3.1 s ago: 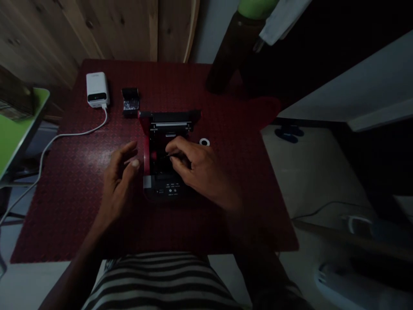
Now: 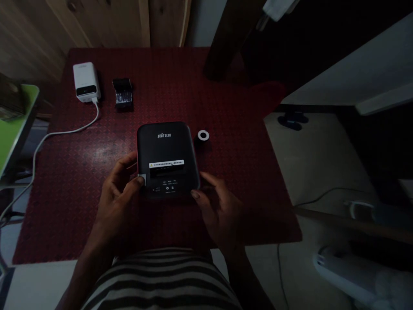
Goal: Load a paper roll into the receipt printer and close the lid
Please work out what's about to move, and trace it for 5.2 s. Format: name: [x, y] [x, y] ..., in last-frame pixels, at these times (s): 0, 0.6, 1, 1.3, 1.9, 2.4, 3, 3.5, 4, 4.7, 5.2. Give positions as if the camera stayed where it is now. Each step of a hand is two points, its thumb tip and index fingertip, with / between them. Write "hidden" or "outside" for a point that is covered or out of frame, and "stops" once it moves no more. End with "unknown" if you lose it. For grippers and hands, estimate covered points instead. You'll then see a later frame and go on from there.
black and red receipt printer with hinged lid: [166, 160] [165, 153] [164, 152] [164, 151] [165, 153] [165, 153] [165, 153] [166, 152] [165, 151] [165, 153] [167, 158]
black paper roll with white end: hidden [164, 159] [163, 154] [161, 153] [218, 177] [203, 176] stops
black paper roll with white end: [203, 139] [203, 139] [203, 139] [203, 139] [203, 139] [203, 139] [204, 138] [162, 153] [166, 153] [160, 157] hidden
left hand: [146, 173]/[143, 155] [141, 174]/[141, 157] [140, 176]/[141, 158] [140, 176]/[140, 157] [140, 176]/[141, 157] [139, 176]/[139, 157] [141, 175]/[141, 157] [142, 176]/[141, 158] [141, 177]/[141, 158] [125, 153]/[123, 135] [144, 134]/[139, 128]
right hand: [193, 187]/[194, 174] [189, 161]/[173, 158] [162, 150]/[153, 155] [162, 153]/[154, 151] [210, 179]/[212, 166] [212, 187]/[206, 166] [200, 143]/[198, 134] [172, 156]/[160, 155] [169, 150]/[161, 154] [169, 161]/[159, 171] [176, 171]/[165, 173]

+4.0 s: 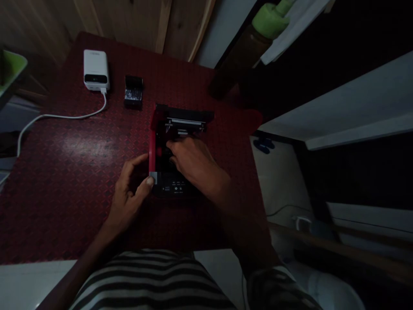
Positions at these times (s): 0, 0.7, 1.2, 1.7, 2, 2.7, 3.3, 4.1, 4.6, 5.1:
black and red receipt printer with hinged lid: [178, 153] [179, 155] [180, 160] [175, 161] [176, 163] [177, 164] [176, 154] [178, 155] [178, 153] [175, 154]
black paper roll with white end: [172, 155] [174, 158] hidden hidden hidden hidden [175, 160] [172, 152] [206, 149] [213, 149]
left hand: [152, 175]/[149, 157] [146, 149]/[141, 131] [167, 134]/[159, 127] [164, 162]/[154, 137] [160, 163]/[151, 141] [160, 170]/[154, 150] [154, 170]/[152, 150] stops
right hand: [175, 153]/[166, 156] [182, 163]/[171, 171] [188, 173]/[177, 174] [186, 178]/[173, 176] [186, 183]/[177, 171] [188, 196]/[207, 169] [194, 191]/[208, 167] [171, 147]/[161, 149] [201, 153]/[200, 145] [203, 150]/[208, 146]

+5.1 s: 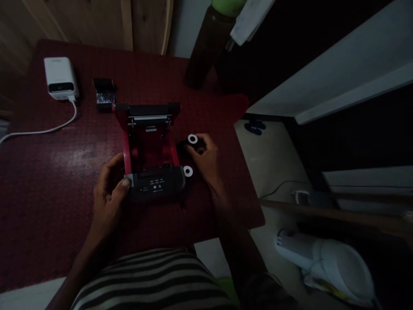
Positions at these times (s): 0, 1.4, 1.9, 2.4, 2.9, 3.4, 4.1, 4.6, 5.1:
black paper roll with white end: [187, 174] [155, 154] [154, 154] [149, 157] [150, 159] hidden hidden hidden [152, 163]
left hand: [128, 175]/[125, 155] [129, 176]/[127, 156] [130, 176]/[127, 156] [130, 176]/[127, 157] [106, 96]/[125, 110] [138, 162]/[124, 137] [132, 171]/[126, 151] stops
right hand: [184, 144]/[189, 139] [160, 157]/[150, 156] [154, 153]/[145, 157] [151, 164]/[141, 173] [157, 163]/[152, 174] [164, 171]/[154, 179] [179, 177]/[176, 161] [169, 194]/[178, 170] [171, 194]/[179, 169]

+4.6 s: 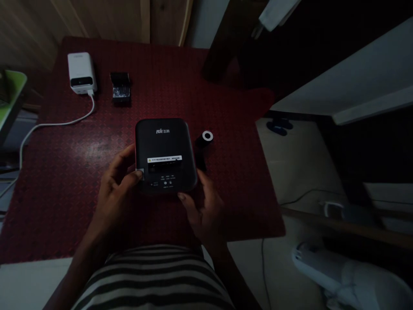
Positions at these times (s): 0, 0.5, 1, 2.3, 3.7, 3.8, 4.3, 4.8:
black and red receipt printer with hinged lid: [165, 157] [165, 154] [164, 148] stops
black paper roll with white end: hidden [164, 158] [163, 151] [199, 177] hidden hidden hidden hidden
black paper roll with white end: [206, 139] [206, 139] [206, 139] [206, 139] [164, 147] [162, 147] [164, 149] [162, 150]
left hand: [143, 168]/[140, 146] [144, 168]/[140, 144] [142, 168]/[139, 148] [141, 167]/[138, 148] [143, 168]/[141, 146] [143, 168]/[141, 146] [143, 168]/[140, 146] [129, 144]/[125, 125]
right hand: [179, 192]/[190, 167] [181, 192]/[191, 167] [162, 150]/[154, 154] [195, 182]/[192, 169] [170, 147]/[160, 150] [167, 145]/[158, 150] [169, 146]/[151, 150] [161, 159]/[159, 170]

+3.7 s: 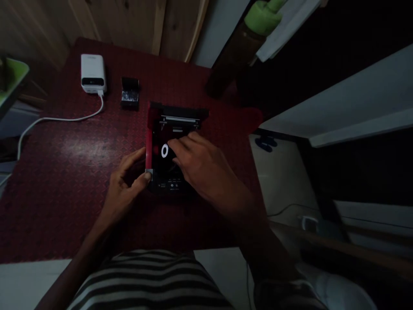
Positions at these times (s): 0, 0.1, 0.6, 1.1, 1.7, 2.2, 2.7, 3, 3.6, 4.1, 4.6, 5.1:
black and red receipt printer with hinged lid: [175, 151] [175, 150] [174, 151] [174, 152] [176, 158] [172, 159] [173, 160] [173, 159] [173, 159] [173, 150] stops
black paper roll with white end: [171, 152] [168, 151] [170, 153] [171, 154] hidden hidden hidden hidden hidden [173, 159] [166, 151] [204, 156]
left hand: [151, 170]/[149, 149] [151, 170]/[149, 148] [151, 170]/[148, 149] [144, 145]/[138, 127] [159, 141]/[148, 126] [160, 152]/[152, 133] [152, 166]/[148, 145] [151, 169]/[149, 146] [151, 169]/[150, 146] [151, 170]/[148, 147] [149, 172]/[146, 148] [146, 170]/[145, 148]
right hand: [178, 152]/[167, 153] [174, 150]/[164, 153] [175, 151]/[157, 153] [170, 162]/[166, 172] [181, 176]/[167, 177] [180, 175]/[169, 167] [201, 183]/[206, 164] [199, 185]/[199, 168] [195, 186]/[206, 167] [188, 159]/[173, 153] [170, 145]/[157, 146] [200, 161]/[196, 149]

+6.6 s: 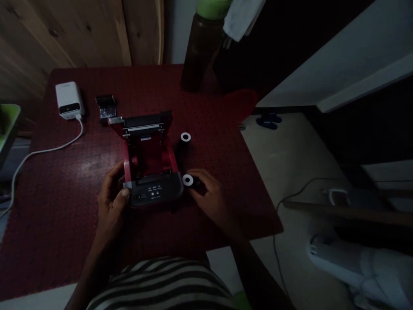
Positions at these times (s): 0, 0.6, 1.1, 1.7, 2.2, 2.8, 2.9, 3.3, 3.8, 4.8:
black paper roll with white end: [187, 183] [148, 163] [152, 163] [144, 167] [147, 171] hidden hidden hidden hidden [148, 166]
left hand: [129, 185]/[126, 162] [129, 185]/[127, 162] [129, 185]/[127, 164] [116, 175]/[116, 156] [105, 122]/[121, 127] [132, 171]/[124, 148] [132, 172]/[124, 148] [131, 180]/[125, 156] [130, 183]/[125, 159] [129, 183]/[125, 160]
right hand: [188, 187]/[183, 178] [157, 163]/[147, 165] [155, 159]/[148, 165] [149, 168]/[147, 178] [161, 176]/[152, 183] [158, 181]/[149, 188] [157, 181]/[148, 188] [172, 185]/[165, 172] [181, 192]/[179, 179] [159, 159]/[150, 163]

